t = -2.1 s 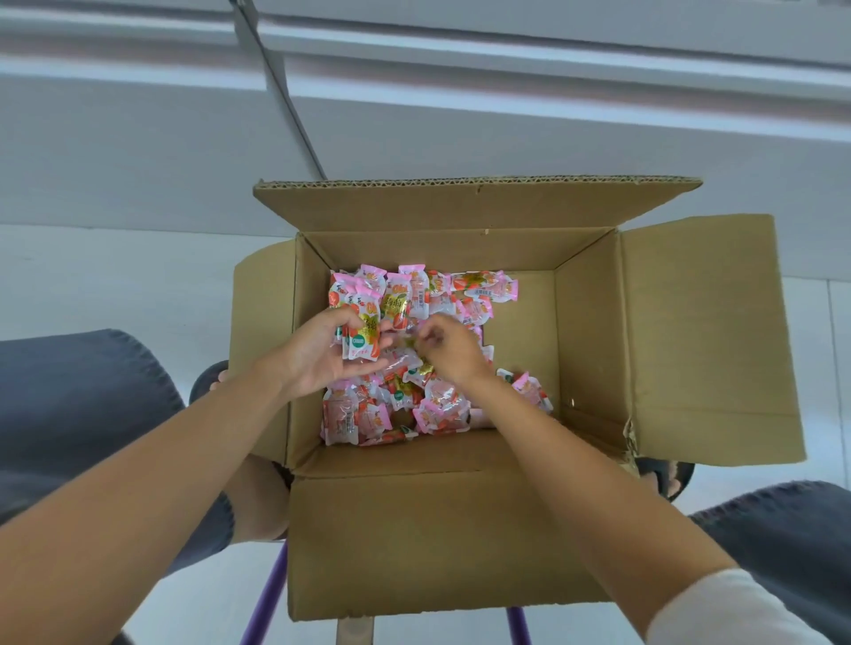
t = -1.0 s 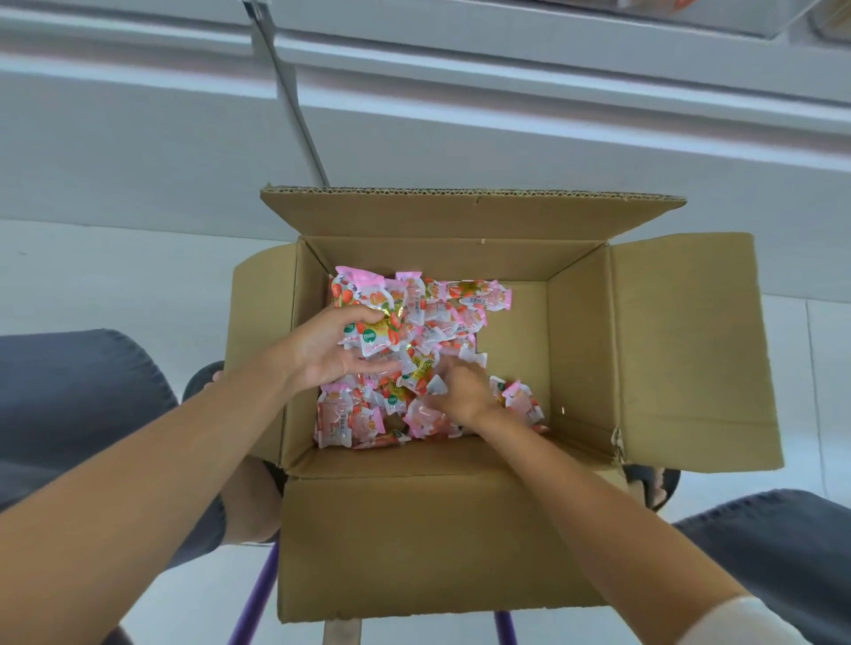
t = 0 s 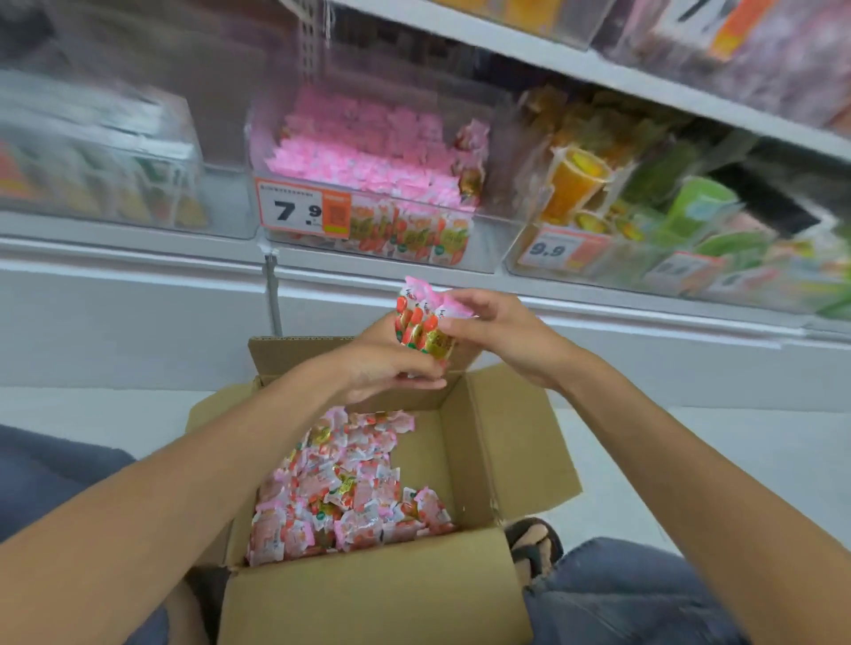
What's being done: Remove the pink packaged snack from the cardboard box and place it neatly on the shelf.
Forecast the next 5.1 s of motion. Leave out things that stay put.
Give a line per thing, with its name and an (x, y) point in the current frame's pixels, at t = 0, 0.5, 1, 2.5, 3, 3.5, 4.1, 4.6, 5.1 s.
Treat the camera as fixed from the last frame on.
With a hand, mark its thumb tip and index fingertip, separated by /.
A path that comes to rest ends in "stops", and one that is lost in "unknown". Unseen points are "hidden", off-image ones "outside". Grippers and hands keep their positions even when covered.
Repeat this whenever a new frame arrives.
bunch of pink snack packets: (428, 319) (471, 231) (494, 120) (467, 175) (468, 172) hidden hidden hidden hidden
bunch of pink snack packets: hidden hidden hidden hidden hidden hidden hidden (366, 454) (336, 458)
left hand: (445, 379)/(450, 333) (483, 285)/(488, 260) (492, 172)/(493, 157) (432, 175)/(421, 142) (430, 174)/(421, 143) (413, 189)/(413, 188) (333, 452)/(337, 449) (393, 469)/(382, 454) (367, 450)/(327, 443)
right hand: (439, 328)/(435, 309) (476, 230)/(453, 190) (497, 154)/(493, 123) (470, 211)/(464, 142) (465, 193)/(458, 138) (458, 199)/(453, 193) (418, 523)/(426, 491) (387, 427)/(382, 446) (417, 466)/(410, 466)

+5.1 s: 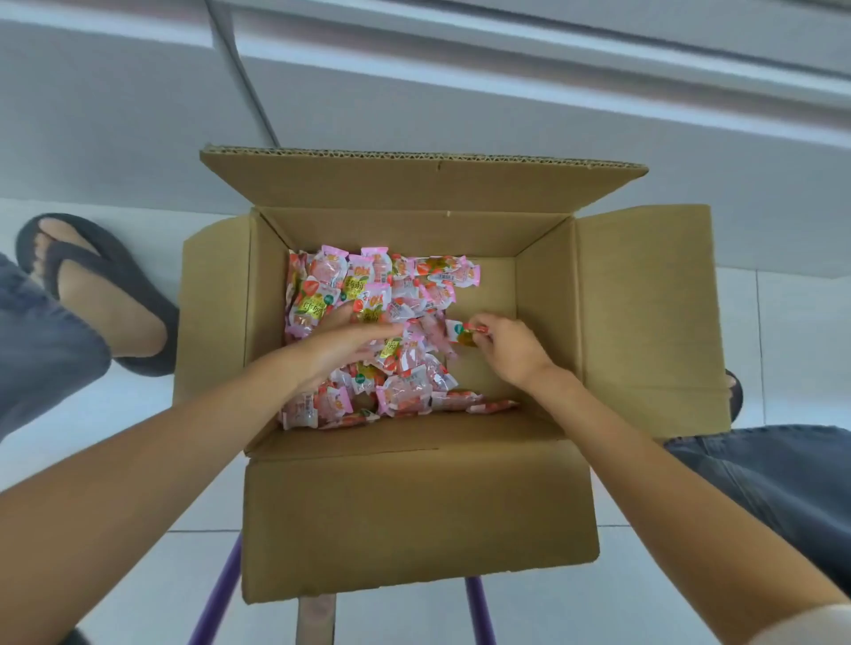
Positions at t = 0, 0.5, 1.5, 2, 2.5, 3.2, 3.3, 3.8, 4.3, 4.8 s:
bunch of pink snack packets: (372, 326) (368, 312) (343, 316) (355, 306) (341, 309) (394, 291) (426, 268) outside outside outside
left hand: (413, 326)/(363, 300) (378, 317)/(367, 316) (354, 329)/(347, 299) (362, 320)/(357, 296) (353, 320)/(345, 292) (386, 290)/(378, 260) (424, 260)/(431, 247) (796, 14)/outside outside outside
right hand: (478, 337)/(469, 334) (433, 340)/(439, 335) (391, 344)/(406, 333) (399, 330)/(409, 341) (430, 328)/(428, 323) (439, 274)/(440, 272) (459, 240)/(460, 246) outside unknown

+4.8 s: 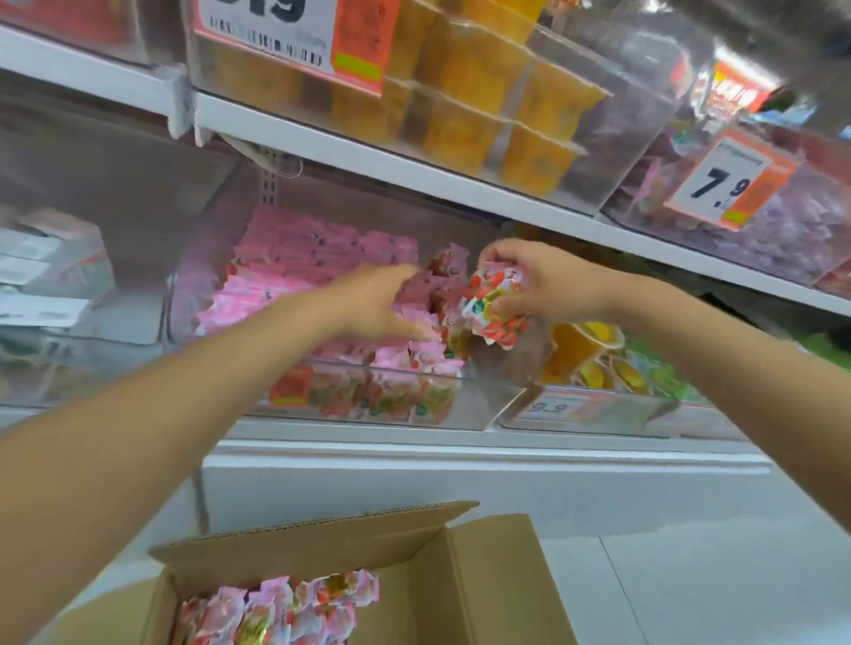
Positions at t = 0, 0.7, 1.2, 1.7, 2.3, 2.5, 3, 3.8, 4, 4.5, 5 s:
bunch of pink snack packets: (493, 305) (457, 328) (456, 334) (464, 347) hidden hidden hidden hidden hidden hidden hidden
bunch of pink snack packets: hidden hidden hidden hidden hidden (266, 622) outside (300, 636) (311, 634) (310, 626) outside
left hand: (433, 338)/(418, 266) (409, 327)/(394, 302) (405, 327)/(393, 305) (382, 484)/(374, 483) outside (284, 643)/(283, 600) (266, 634)/(252, 633) outside/(306, 642) outside/(320, 641) (293, 618)/(315, 628) outside
right hand: (490, 308)/(477, 272) (470, 366)/(443, 298) (471, 375)/(447, 303) (422, 471)/(418, 458) (344, 588)/(357, 591) (341, 599)/(350, 588) (327, 640)/(332, 624) (316, 623)/(319, 606) (321, 642)/(320, 628) (314, 621)/(329, 618) (321, 637)/outside

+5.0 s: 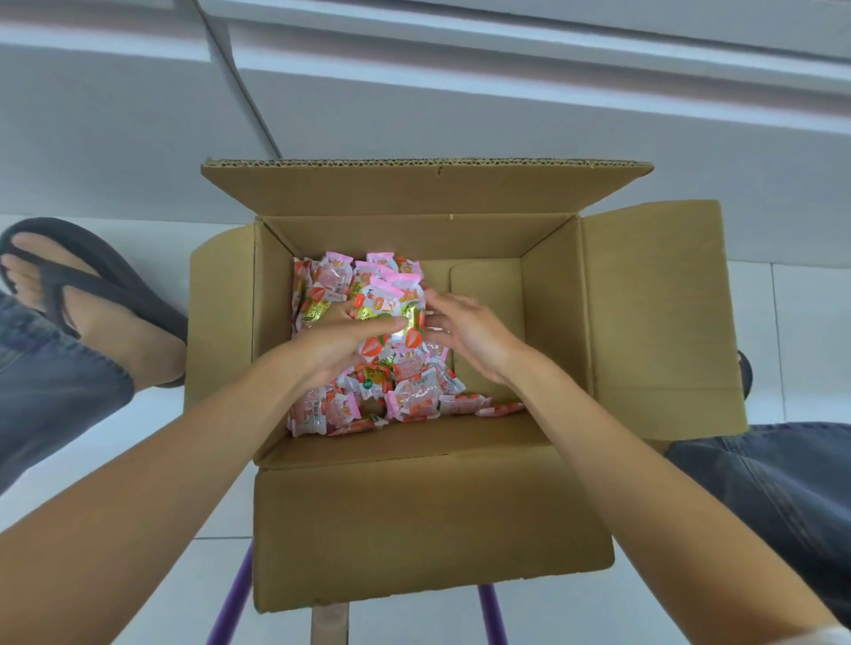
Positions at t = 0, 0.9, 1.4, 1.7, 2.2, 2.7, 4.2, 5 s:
bunch of pink snack packets: (391, 314) (381, 314) (354, 321) (381, 310) (460, 249) (703, 115) outside outside
left hand: (413, 318)/(366, 302) (423, 319)/(368, 293) (393, 322)/(339, 302) (407, 290)/(367, 280) (506, 302)/(519, 264) (685, 269)/(736, 192) outside outside
right hand: (423, 298)/(404, 305) (407, 282)/(393, 314) (416, 360)/(428, 360) (400, 303)/(383, 304) (418, 337)/(478, 120) (684, 155)/outside outside outside

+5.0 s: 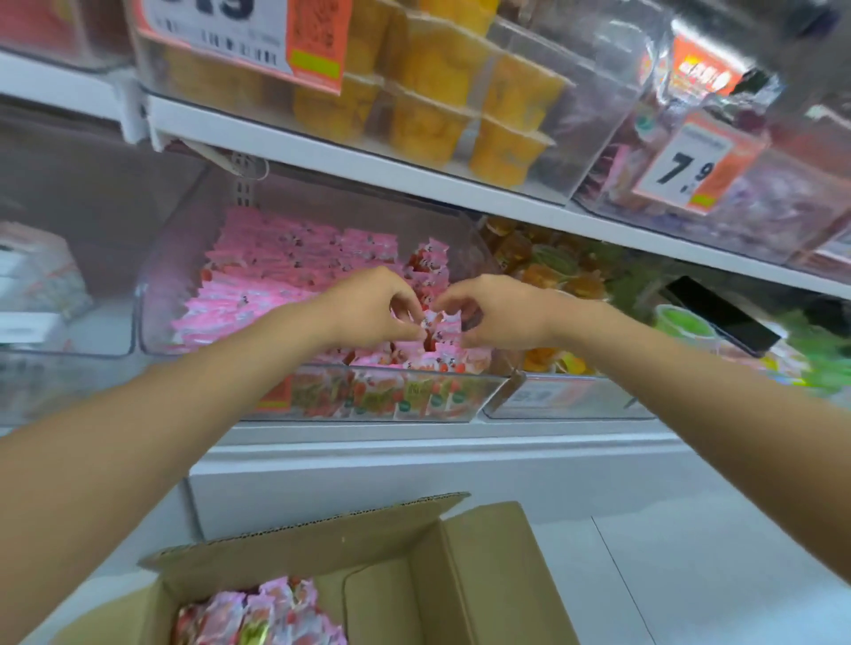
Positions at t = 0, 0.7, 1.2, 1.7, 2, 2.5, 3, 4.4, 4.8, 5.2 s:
left hand: (424, 337)/(422, 325) outside outside outside outside outside/(279, 640) outside/(280, 615) outside outside/(254, 625) outside/(283, 627)
right hand: (457, 343)/(431, 310) outside outside outside outside outside/(306, 641) (350, 614)/(352, 594) (326, 638)/outside (346, 631)/(333, 604) (313, 637)/(310, 594)

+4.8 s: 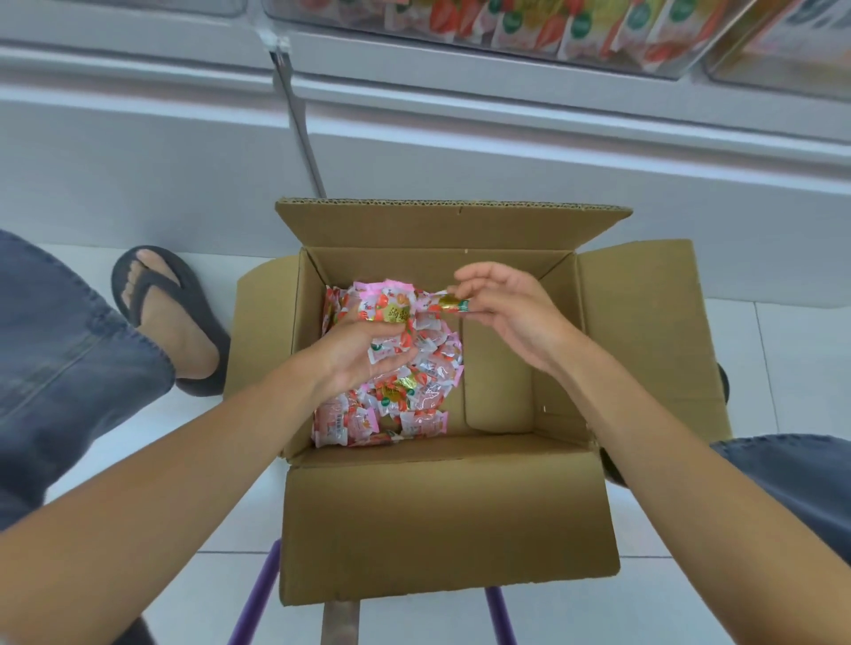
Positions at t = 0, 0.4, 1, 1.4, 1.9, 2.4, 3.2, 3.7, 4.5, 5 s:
bunch of pink snack packets: (384, 317) (396, 316) (364, 320) (435, 272) (509, 52) outside outside outside outside outside
left hand: (412, 332)/(385, 301) (419, 315)/(409, 305) (386, 329)/(373, 307) (429, 230)/(450, 244) (495, 74)/(497, 47) (634, 36)/outside outside outside outside outside
right hand: (467, 310)/(455, 285) (436, 310)/(433, 280) (434, 365)/(432, 356) (450, 298)/(444, 263) (529, 143)/(536, 33) (618, 5)/outside outside outside outside outside

